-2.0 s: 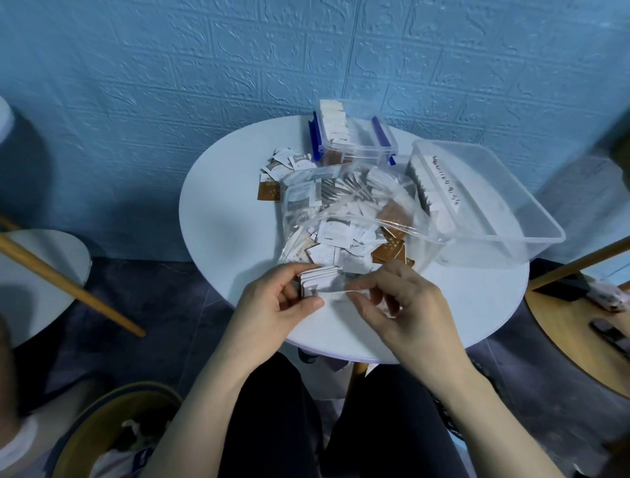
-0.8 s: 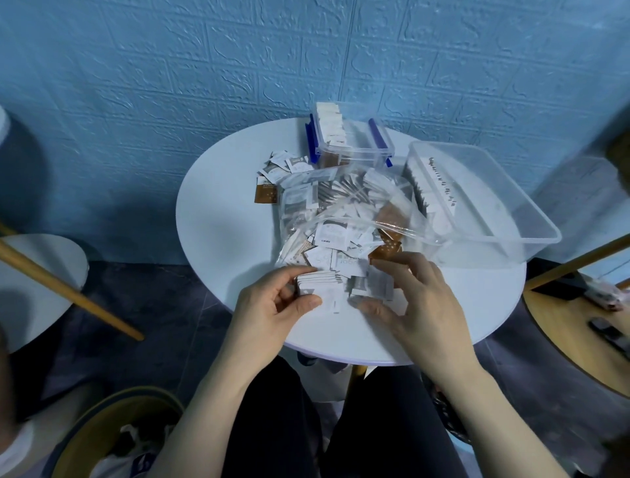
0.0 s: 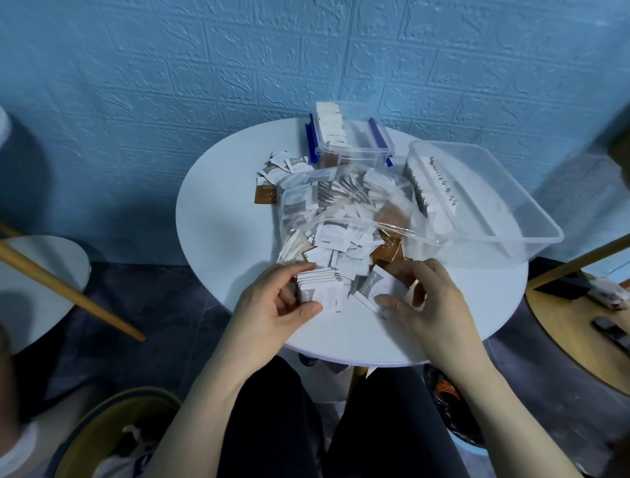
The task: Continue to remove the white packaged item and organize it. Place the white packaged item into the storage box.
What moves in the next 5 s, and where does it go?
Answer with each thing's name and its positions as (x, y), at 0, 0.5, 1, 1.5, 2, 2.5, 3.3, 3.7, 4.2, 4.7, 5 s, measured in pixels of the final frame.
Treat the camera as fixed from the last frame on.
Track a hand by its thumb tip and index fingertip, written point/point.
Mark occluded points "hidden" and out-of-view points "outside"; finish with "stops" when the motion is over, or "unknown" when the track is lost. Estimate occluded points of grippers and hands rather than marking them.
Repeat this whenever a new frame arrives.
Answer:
stack of white packets: (320, 289) (321, 287) (325, 294) (327, 296) (328, 300) (352, 293) (448, 217) (446, 221) (448, 222) (437, 216) (437, 216)
left hand: (319, 305)/(318, 264) (329, 318)/(320, 264) (318, 316)/(309, 265) (323, 315)/(303, 277) (320, 326)/(307, 296) (346, 315)/(327, 253) (454, 260)/(467, 214) (449, 255)/(466, 217) (448, 256)/(466, 217) (445, 257)/(467, 218) (443, 258)/(466, 219)
right hand: (377, 299)/(384, 275) (335, 309)/(353, 307) (325, 308)/(338, 294) (324, 308)/(330, 288) (315, 316)/(312, 287) (345, 307)/(335, 279) (451, 229)/(443, 213) (453, 237)/(451, 207) (446, 229)/(451, 208) (435, 239)/(435, 174) (434, 239)/(438, 174)

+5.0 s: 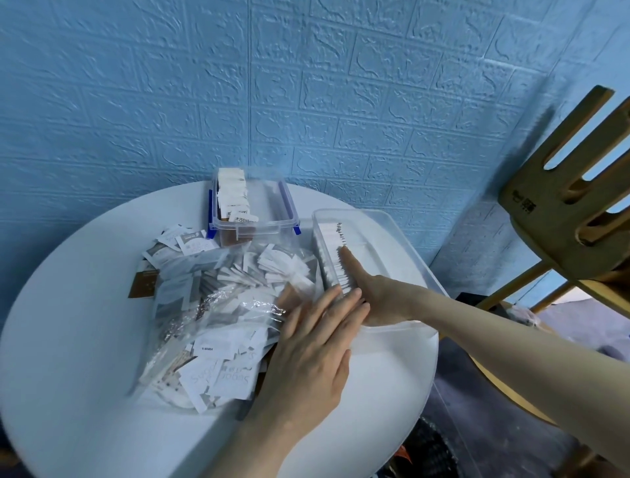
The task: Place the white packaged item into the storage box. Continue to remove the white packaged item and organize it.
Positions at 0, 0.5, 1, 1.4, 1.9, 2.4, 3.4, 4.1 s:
left hand: (347, 351)/(365, 304) (344, 350)/(364, 304) (343, 350)/(365, 301) (338, 344)/(358, 302) (339, 349)/(357, 308) (198, 440)/(207, 397) (212, 399)/(203, 405) (186, 429)/(183, 439)
right hand: (344, 317)/(342, 245) (355, 309)/(338, 246) (351, 313)/(344, 244) (347, 310)/(345, 246) (348, 312)/(352, 243) (275, 427)/(269, 404) (230, 396)/(249, 408) (206, 448)/(228, 392)

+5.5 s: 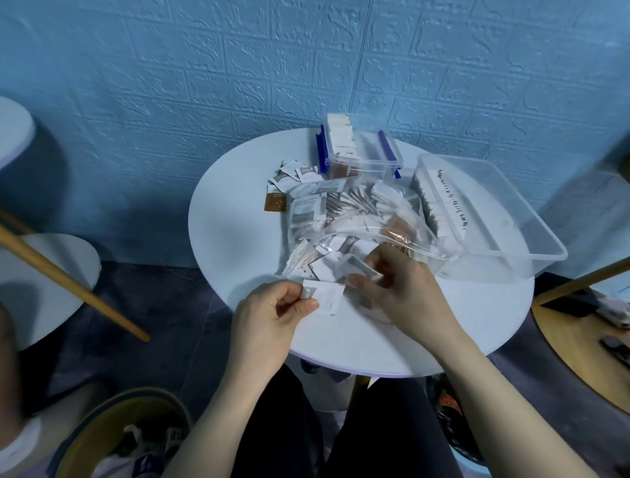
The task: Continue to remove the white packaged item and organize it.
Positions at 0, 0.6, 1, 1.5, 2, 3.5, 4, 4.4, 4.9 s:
stack of white packets: (322, 297) (330, 300) (328, 300) (329, 308) (327, 307) (326, 307) (326, 302) (328, 307) (326, 309)
left hand: (314, 302)/(308, 295) (315, 302)/(313, 287) (320, 307)/(313, 298) (324, 316)/(323, 303) (325, 313)/(323, 296) (325, 316)/(324, 289) (320, 320)/(322, 284) (322, 323)/(318, 299) (322, 325)/(316, 297)
right hand: (349, 278)/(370, 275) (354, 288)/(360, 299) (350, 260)/(370, 243) (376, 275)/(385, 277) (369, 253)/(373, 239) (358, 272)/(368, 274) (363, 284)/(373, 286) (360, 291)/(348, 289) (333, 271)/(343, 265)

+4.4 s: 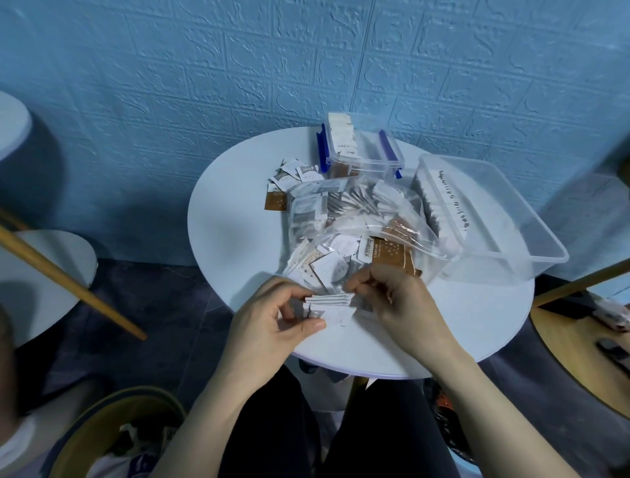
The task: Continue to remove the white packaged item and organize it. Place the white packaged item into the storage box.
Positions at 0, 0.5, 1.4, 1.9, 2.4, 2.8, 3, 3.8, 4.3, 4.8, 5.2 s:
stack of white packets: (329, 307) (326, 309) (337, 310) (338, 309) (340, 303) (339, 309) (354, 305) (474, 240) (461, 250) stops
left hand: (322, 323)/(318, 299) (323, 325)/(317, 297) (331, 328)/(334, 285) (333, 322)/(333, 289) (335, 323)/(338, 287) (330, 331)/(335, 292) (342, 325)/(345, 291) (479, 257)/(450, 187) stops
right hand: (361, 292)/(349, 289) (333, 271)/(343, 265) (362, 295)/(377, 303) (370, 304)/(362, 279) (346, 320)/(352, 299) (340, 319)/(347, 294) (348, 318)/(350, 290) (477, 252)/(471, 235) (466, 259)/(463, 224) (457, 261)/(459, 226) (457, 261)/(455, 235)

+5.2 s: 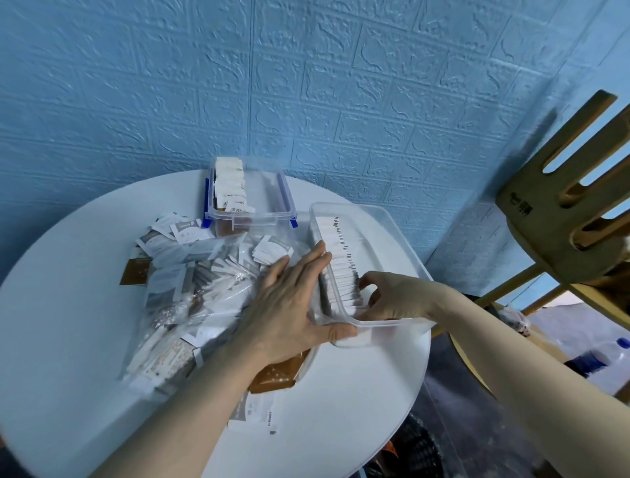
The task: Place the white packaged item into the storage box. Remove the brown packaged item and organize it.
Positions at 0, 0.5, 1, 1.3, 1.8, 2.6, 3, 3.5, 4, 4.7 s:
stack of brown packets: hidden hidden (271, 363) (266, 347) (248, 363) (197, 406) (200, 393) (197, 407) (189, 404) (194, 408)
left hand: (359, 329)/(334, 245) (357, 328)/(330, 241) (240, 391)/(246, 366) (241, 407)/(244, 376) (238, 404)/(235, 394) (202, 418)/(208, 388) (199, 384)/(205, 380) (185, 391)/(204, 395) (212, 398)/(206, 383) (209, 414)/(208, 379)
right hand: (349, 324)/(352, 288) (350, 323)/(348, 288) (304, 376)/(299, 363) (259, 348)/(267, 301) (247, 380)/(270, 376) (239, 394)/(241, 399) (256, 371)/(276, 354) (221, 409)/(227, 415) (269, 368)/(282, 344) (220, 391)/(235, 409)

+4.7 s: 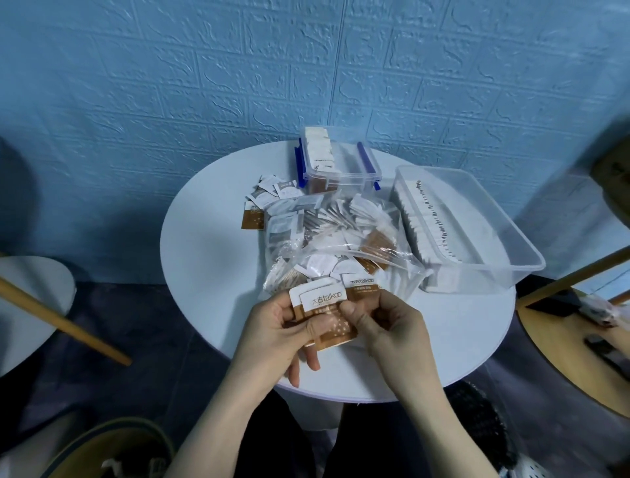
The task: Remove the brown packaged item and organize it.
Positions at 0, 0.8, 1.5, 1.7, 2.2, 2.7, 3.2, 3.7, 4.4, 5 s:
stack of brown packets: (322, 313) (316, 310) (320, 310) (322, 310) (319, 307) (317, 319) (306, 341) (303, 338) (304, 342) (317, 282)
left hand: (332, 320)/(328, 296) (326, 313)/(329, 296) (323, 308)/(324, 288) (324, 312)/(325, 289) (323, 308)/(323, 283) (331, 347)/(328, 312) (310, 356)/(313, 303) (294, 354)/(291, 313) (297, 352)/(296, 311) (307, 299)/(298, 279)
right hand: (341, 303)/(352, 319) (359, 312)/(360, 321) (364, 301)/(369, 260) (364, 306)/(375, 273) (371, 299)/(380, 300) (322, 333)/(349, 335) (310, 355)/(313, 322) (316, 348)/(317, 315) (318, 348)/(317, 330) (317, 304)/(322, 277)

